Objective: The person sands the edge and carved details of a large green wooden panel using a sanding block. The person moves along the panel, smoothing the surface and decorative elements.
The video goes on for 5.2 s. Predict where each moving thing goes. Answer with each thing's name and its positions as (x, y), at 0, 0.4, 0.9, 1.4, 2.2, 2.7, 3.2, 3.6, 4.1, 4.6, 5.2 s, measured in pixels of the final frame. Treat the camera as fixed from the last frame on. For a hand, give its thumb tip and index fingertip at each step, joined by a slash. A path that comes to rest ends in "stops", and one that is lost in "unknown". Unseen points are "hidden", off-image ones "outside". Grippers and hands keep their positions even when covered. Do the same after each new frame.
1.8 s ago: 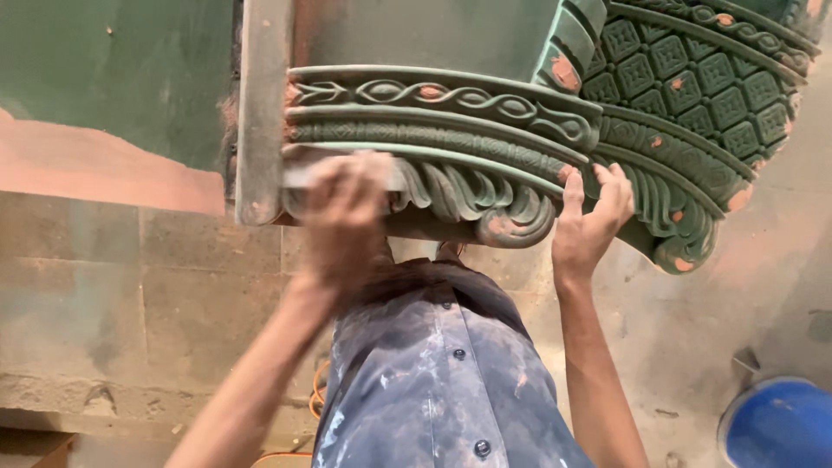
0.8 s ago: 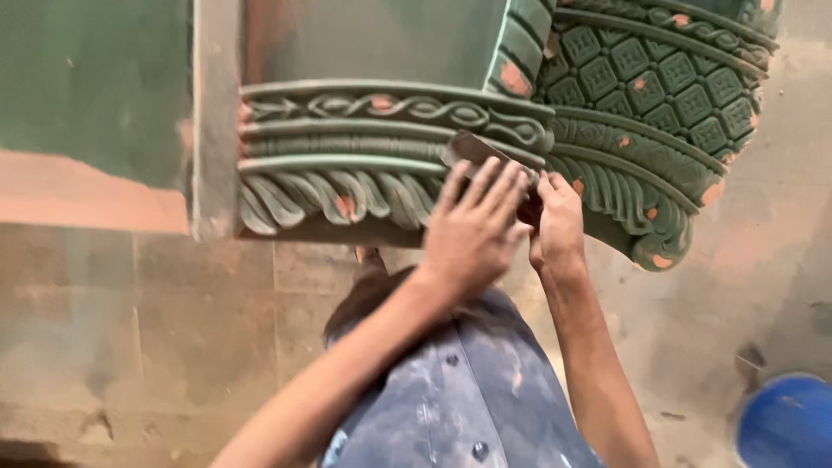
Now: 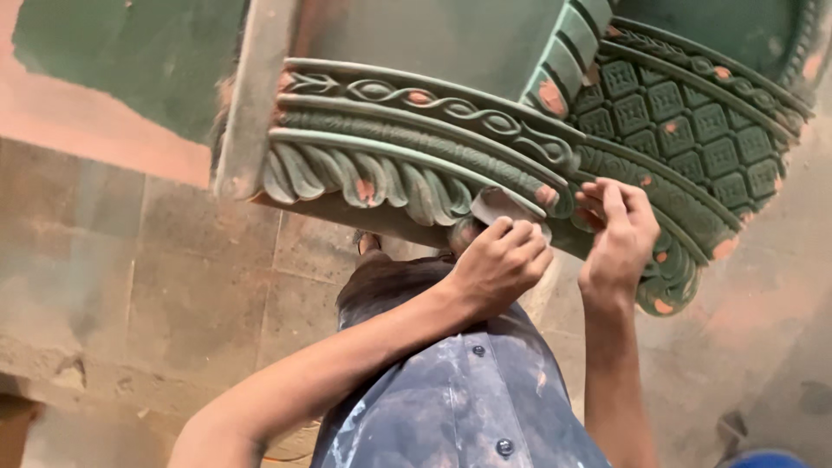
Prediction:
dark gray piece of sandpaper: (504, 212) (478, 230) (327, 197) (294, 214) (295, 226) (290, 195) (297, 219) (293, 199) (301, 237) (335, 241) (324, 236)
left hand: (533, 262)/(534, 250) (472, 214)/(475, 207) (312, 182)/(320, 173) (270, 210)/(292, 201) (232, 169)/(243, 144) (234, 170)/(248, 154) (239, 167)/(229, 123) (244, 176)/(236, 132) (243, 184)/(238, 142) (236, 193)/(230, 151) (282, 240)/(289, 197)
right hand: (614, 187)/(600, 184) (473, 252)/(493, 186) (347, 228)/(337, 167) (297, 278)/(296, 221) (301, 249)/(298, 198) (299, 247)/(294, 196) (300, 253)/(288, 193) (313, 258)/(296, 202) (316, 268)/(304, 211) (325, 252)/(342, 220) (328, 221)/(347, 207)

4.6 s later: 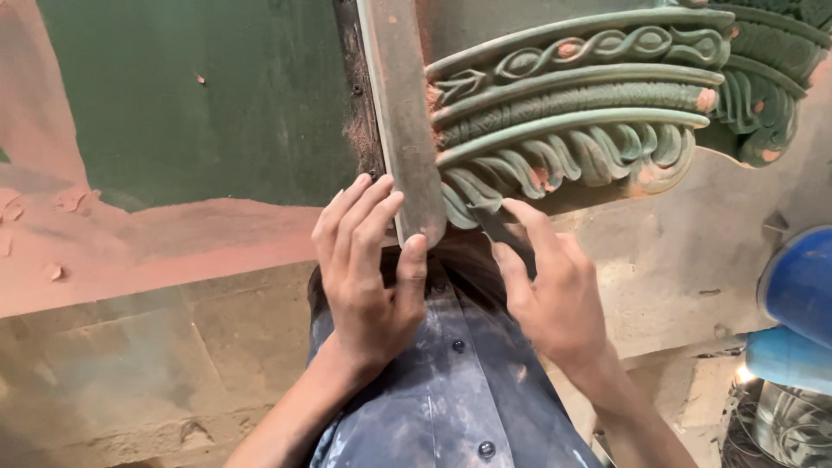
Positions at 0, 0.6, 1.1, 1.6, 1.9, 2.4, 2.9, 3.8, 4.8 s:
dark gray piece of sandpaper: (504, 233) (517, 235) (508, 240) (479, 208) (470, 203) (532, 236) (549, 209) (496, 211) (496, 219)
left hand: (415, 233)/(397, 193) (479, 258)/(469, 212) (451, 234)/(447, 204) (449, 187)/(433, 140) (444, 181)/(432, 136) (447, 188)/(429, 142) (451, 193)/(433, 150) (435, 191)/(433, 161) (435, 202)/(427, 158)
right hand: (498, 247)/(503, 208) (513, 218)/(526, 195) (492, 216)/(504, 212) (480, 209)/(485, 209) (477, 204)/(480, 201) (529, 235)/(531, 225) (522, 195)/(529, 187) (479, 208)/(480, 176) (477, 219)/(477, 182)

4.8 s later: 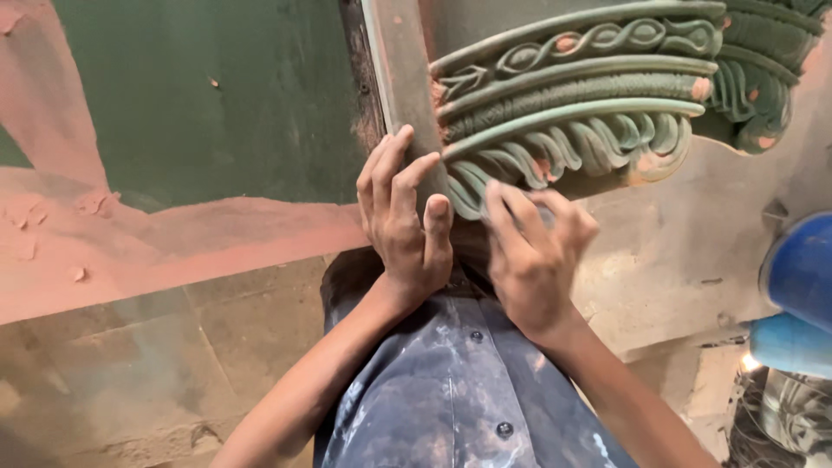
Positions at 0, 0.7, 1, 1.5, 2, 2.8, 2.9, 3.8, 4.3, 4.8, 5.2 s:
dark gray piece of sandpaper: (499, 211) (520, 172) (525, 186) (481, 170) (502, 185) (489, 182) (495, 195) (478, 178) (481, 230) (467, 185) (499, 211)
left hand: (441, 194)/(431, 152) (453, 193)/(436, 154) (463, 192)/(441, 154) (448, 189)/(427, 145) (445, 183)/(431, 145) (448, 189)/(426, 145) (445, 192)/(425, 144) (445, 198)/(421, 143) (437, 200)/(423, 147) (426, 208)/(425, 147) (417, 205)/(418, 147)
right hand: (481, 211)/(479, 175) (496, 169)/(512, 167) (496, 170)/(512, 171) (482, 159)/(494, 156) (473, 178)/(489, 174) (469, 187)/(487, 186) (467, 187)/(488, 185) (458, 178)/(480, 188) (469, 214)/(485, 216) (455, 183)/(476, 191) (478, 209)/(493, 209)

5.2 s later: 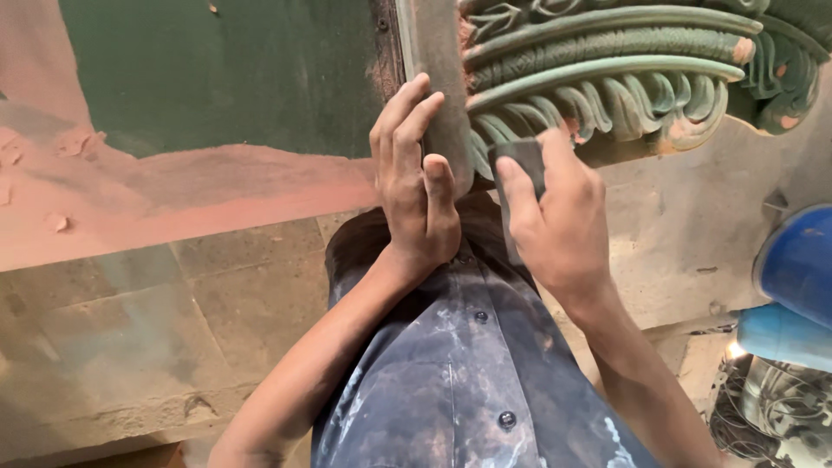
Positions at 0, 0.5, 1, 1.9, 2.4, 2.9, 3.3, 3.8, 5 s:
dark gray piece of sandpaper: (519, 173) (496, 133) (550, 152) (533, 143) (516, 110) (532, 129) (527, 118) (559, 116) (543, 118)
left hand: (435, 158)/(436, 96) (445, 150)/(438, 89) (457, 148)/(455, 101) (451, 144)/(440, 100) (424, 113)/(404, 82) (414, 96)/(389, 74) (426, 97)/(395, 73) (427, 93)/(392, 69) (427, 101)/(392, 78)
right hand: (496, 170)/(512, 172) (479, 119)/(503, 123) (529, 147)/(545, 145) (514, 147)/(532, 143) (503, 115)/(505, 100) (494, 105)/(502, 97) (493, 98)/(505, 97) (516, 112)/(524, 99) (498, 100)/(505, 91)

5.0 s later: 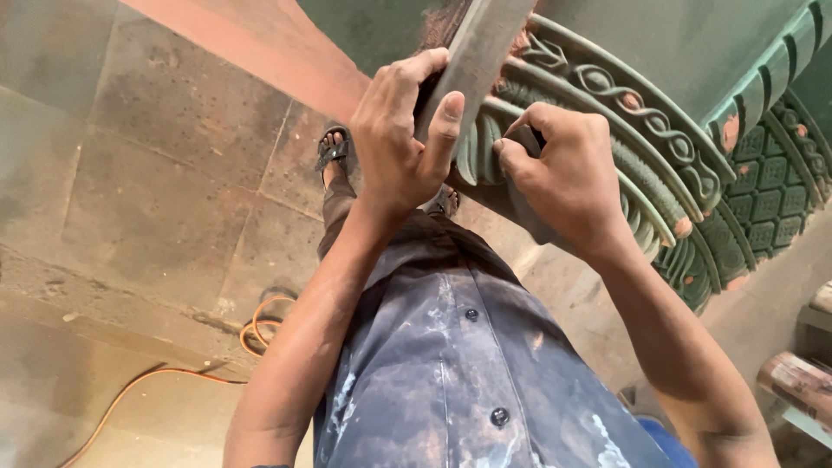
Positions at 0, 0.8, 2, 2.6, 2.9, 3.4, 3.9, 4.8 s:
dark gray piece of sandpaper: (525, 182) (510, 213) (541, 240) (506, 198) (478, 225) (536, 201) (525, 192) (521, 153)
left hand: (454, 91)/(438, 53) (460, 93)/(445, 54) (466, 98)/(450, 76) (461, 98)/(448, 74) (459, 101)/(447, 79) (476, 115)/(460, 84) (478, 122)/(461, 89) (468, 118)/(457, 87)
right hand: (502, 143)/(511, 142) (486, 161)/(493, 158) (510, 186)/(518, 183) (502, 175)/(510, 172) (491, 196)/(495, 191) (530, 168)/(544, 172) (524, 165)/(534, 174) (520, 148)/(531, 153)

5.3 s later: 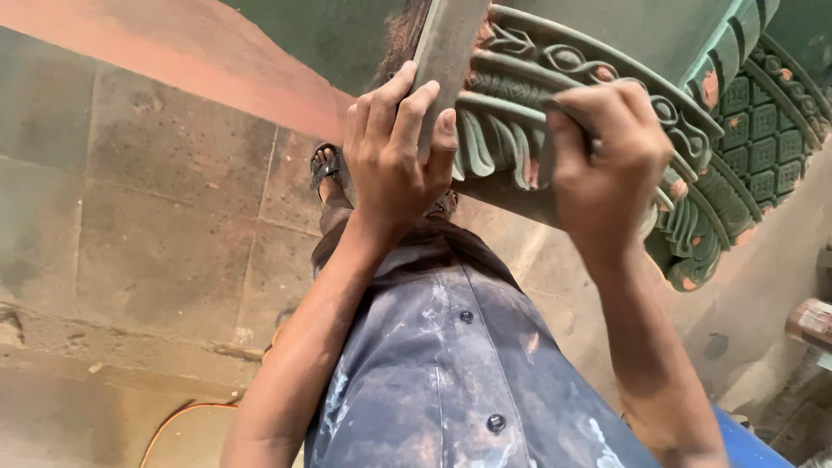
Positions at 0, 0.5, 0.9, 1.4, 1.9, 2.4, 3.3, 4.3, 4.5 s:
dark gray piece of sandpaper: (556, 137) (545, 184) (529, 161) (520, 136) (531, 146) (554, 161) (542, 181) (529, 133) (557, 167)
left hand: (445, 114)/(431, 84) (446, 112)/(432, 84) (443, 112)/(429, 84) (428, 109)/(427, 83) (425, 110)/(427, 85) (430, 109)/(430, 83) (433, 115)/(427, 90) (442, 111)/(426, 87) (494, 162)/(495, 133)
right hand: (549, 115)/(548, 117) (530, 160)/(538, 156) (500, 145)/(531, 146) (491, 140)/(526, 138) (501, 139)/(527, 139) (523, 146)/(549, 158) (528, 167)/(544, 180) (512, 129)/(533, 141) (541, 158)/(555, 161)

